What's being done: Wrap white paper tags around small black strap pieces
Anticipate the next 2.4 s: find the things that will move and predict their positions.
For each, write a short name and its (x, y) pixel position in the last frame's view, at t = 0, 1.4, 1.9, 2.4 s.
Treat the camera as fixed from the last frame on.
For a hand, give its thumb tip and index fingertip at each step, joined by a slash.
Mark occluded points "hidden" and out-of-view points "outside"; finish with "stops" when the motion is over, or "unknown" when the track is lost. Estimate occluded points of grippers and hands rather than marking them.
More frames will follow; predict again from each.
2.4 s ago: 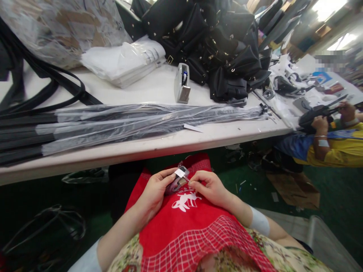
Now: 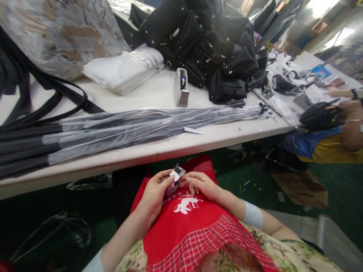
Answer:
coiled black strap in plastic sleeve: (176, 179) (184, 174) (182, 190) (183, 194)
white paper tag: (175, 175) (188, 184) (191, 199) hidden
left hand: (178, 177)/(174, 172) (182, 184)/(189, 177) (186, 216)/(197, 209) (192, 212)/(198, 208)
right hand: (185, 179)/(181, 184) (182, 179)/(183, 176) (203, 188)/(199, 192) (191, 194)/(189, 200)

